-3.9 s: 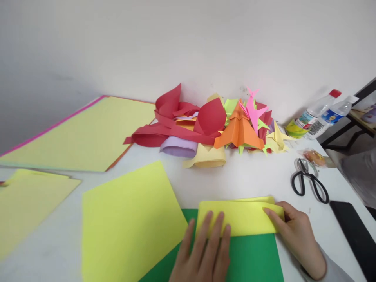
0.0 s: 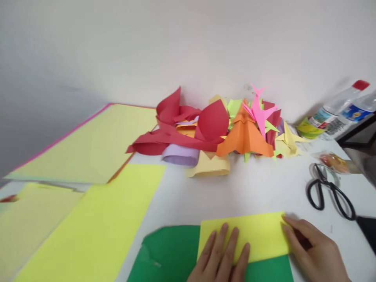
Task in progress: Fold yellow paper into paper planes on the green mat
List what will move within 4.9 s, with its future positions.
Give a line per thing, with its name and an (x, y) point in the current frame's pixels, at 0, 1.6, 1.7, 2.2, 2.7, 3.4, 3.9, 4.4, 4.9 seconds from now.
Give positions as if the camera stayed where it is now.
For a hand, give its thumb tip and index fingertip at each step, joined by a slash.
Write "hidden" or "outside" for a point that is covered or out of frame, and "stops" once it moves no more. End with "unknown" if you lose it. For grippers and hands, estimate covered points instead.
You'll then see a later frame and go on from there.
right hand: (285, 229)/(283, 221) (284, 226)/(280, 223) (285, 225)/(279, 222) (287, 223)/(280, 223) (285, 231)/(279, 223) (271, 240)/(279, 220) (260, 244)/(278, 218) (284, 247)/(281, 220) (282, 245)/(281, 219)

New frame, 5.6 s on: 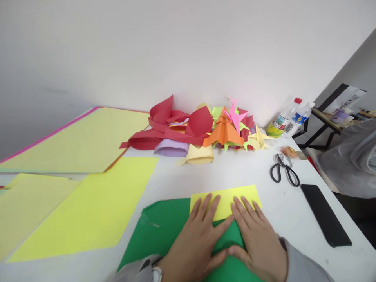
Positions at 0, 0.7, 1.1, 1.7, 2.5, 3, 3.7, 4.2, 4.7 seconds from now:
yellow folding paper: (226, 204) (226, 203) (226, 204) (227, 204) (228, 206) (228, 193) (226, 193) (219, 185) (224, 196)
left hand: (226, 247)/(236, 215) (222, 246)/(236, 215) (220, 252)/(234, 216) (215, 265)/(224, 220) (198, 236)/(197, 220) (220, 213)/(224, 208) (213, 206)/(223, 204) (204, 197)/(212, 194) (220, 210)/(226, 205)
right hand: (229, 244)/(230, 207) (242, 241)/(242, 204) (222, 249)/(220, 199) (221, 244)/(220, 200) (221, 237)/(220, 200) (231, 208)/(224, 205) (243, 202)/(236, 200) (257, 188)/(251, 186) (236, 206)/(229, 202)

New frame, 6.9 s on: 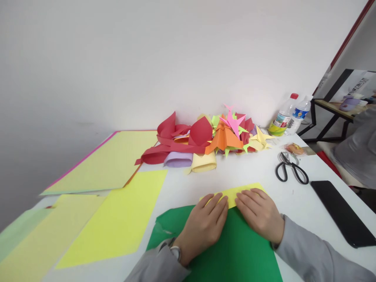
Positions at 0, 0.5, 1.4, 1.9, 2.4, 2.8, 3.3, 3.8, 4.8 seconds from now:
yellow folding paper: (233, 197) (230, 198) (219, 188) (231, 198) (231, 201) (233, 194) (243, 186) (233, 202) (223, 198)
left hand: (224, 212)/(230, 208) (220, 212)/(228, 205) (205, 199)/(215, 194) (225, 212)/(232, 205) (231, 221)/(236, 211) (217, 207)/(222, 202) (201, 195)/(206, 192) (229, 221)/(235, 213) (204, 202)/(211, 195)
right hand: (241, 208)/(234, 204) (245, 206)/(238, 204) (255, 190)/(251, 184) (240, 208)/(234, 205) (242, 213)/(235, 211) (251, 204)/(241, 202) (257, 194)/(249, 192) (241, 214)/(232, 211) (256, 226)/(246, 187)

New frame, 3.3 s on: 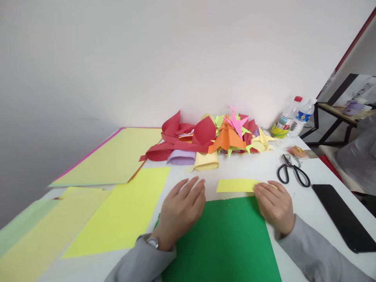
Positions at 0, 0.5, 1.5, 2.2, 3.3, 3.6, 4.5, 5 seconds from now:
yellow folding paper: (246, 186) (235, 201) (226, 196) (229, 210) (241, 187) (241, 186) stops
left hand: (204, 193)/(209, 190) (230, 220)/(237, 212) (207, 200)/(214, 193) (218, 197)/(219, 209) (215, 191)/(210, 197) (211, 188)/(209, 196) (217, 204)/(220, 195) (213, 201)/(219, 201)
right hand: (259, 194)/(251, 193) (243, 214)/(234, 210) (257, 225)/(248, 186) (257, 184)/(258, 198) (269, 172)/(271, 187) stops

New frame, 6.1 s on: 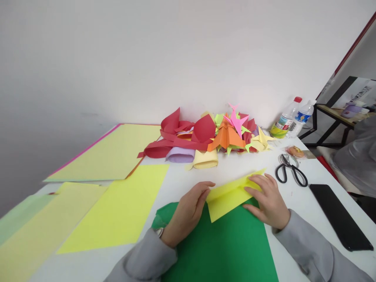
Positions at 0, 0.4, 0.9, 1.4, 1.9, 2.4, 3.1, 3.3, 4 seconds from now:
yellow folding paper: (235, 193) (230, 199) (235, 201) (234, 205) (243, 217) (238, 220) (246, 233) (243, 236) (239, 236)
left hand: (207, 191)/(212, 191) (198, 180)/(198, 179) (231, 223)/(238, 214) (226, 214)/(230, 213) (210, 205)/(219, 212) (222, 217)/(229, 205) (236, 261)/(250, 239) (236, 254)/(245, 227) (233, 246)/(240, 213)
right hand: (245, 202)/(245, 191) (249, 203)/(242, 200) (242, 216)/(241, 208) (245, 213)/(249, 197) (252, 203)/(257, 211) (252, 212)/(245, 197) (251, 196)/(249, 190) (251, 198)/(245, 192) (244, 214)/(237, 210)

